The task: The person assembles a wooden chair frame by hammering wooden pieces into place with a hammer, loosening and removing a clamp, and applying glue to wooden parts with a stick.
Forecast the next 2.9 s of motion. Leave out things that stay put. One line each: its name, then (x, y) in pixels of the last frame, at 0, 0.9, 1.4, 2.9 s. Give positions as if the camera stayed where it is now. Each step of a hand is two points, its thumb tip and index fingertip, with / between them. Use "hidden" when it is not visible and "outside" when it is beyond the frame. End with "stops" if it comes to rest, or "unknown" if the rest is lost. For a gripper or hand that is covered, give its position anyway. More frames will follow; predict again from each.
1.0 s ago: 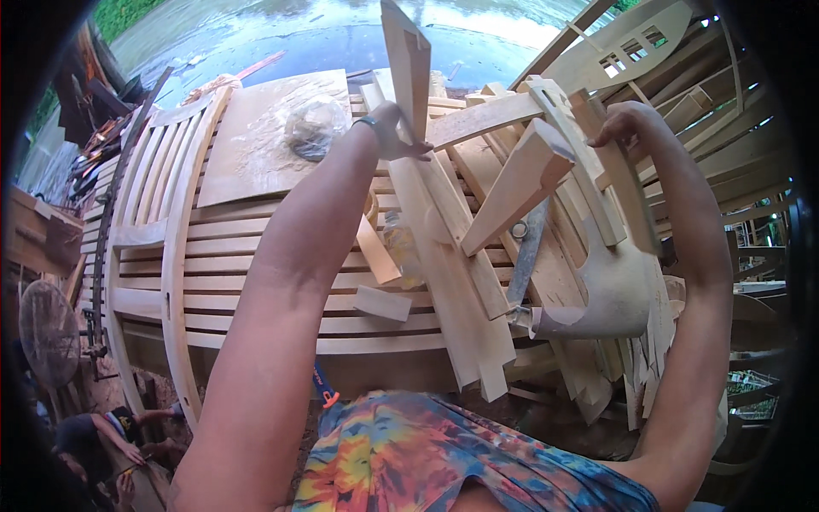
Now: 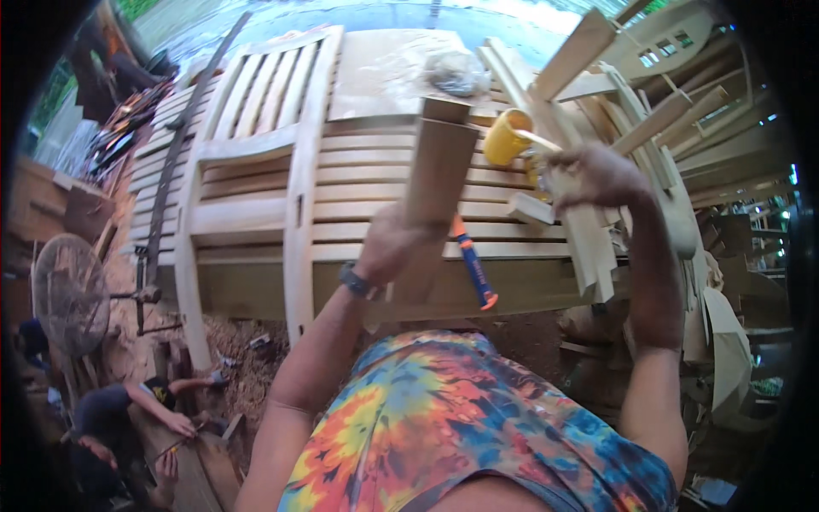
flat wooden rail with tenon ends: (433, 198) (244, 269) (207, 269) (195, 228)
thin wooden glue stick: (543, 143) (562, 128) (568, 152) (314, 210)
left hand: (442, 229)/(445, 213) (241, 258)/(250, 257) (156, 255)/(173, 242) (160, 251)/(162, 230)
right hand: (557, 195)/(550, 146) (587, 136)/(572, 125) (573, 182)/(565, 163) (313, 235)/(305, 215)

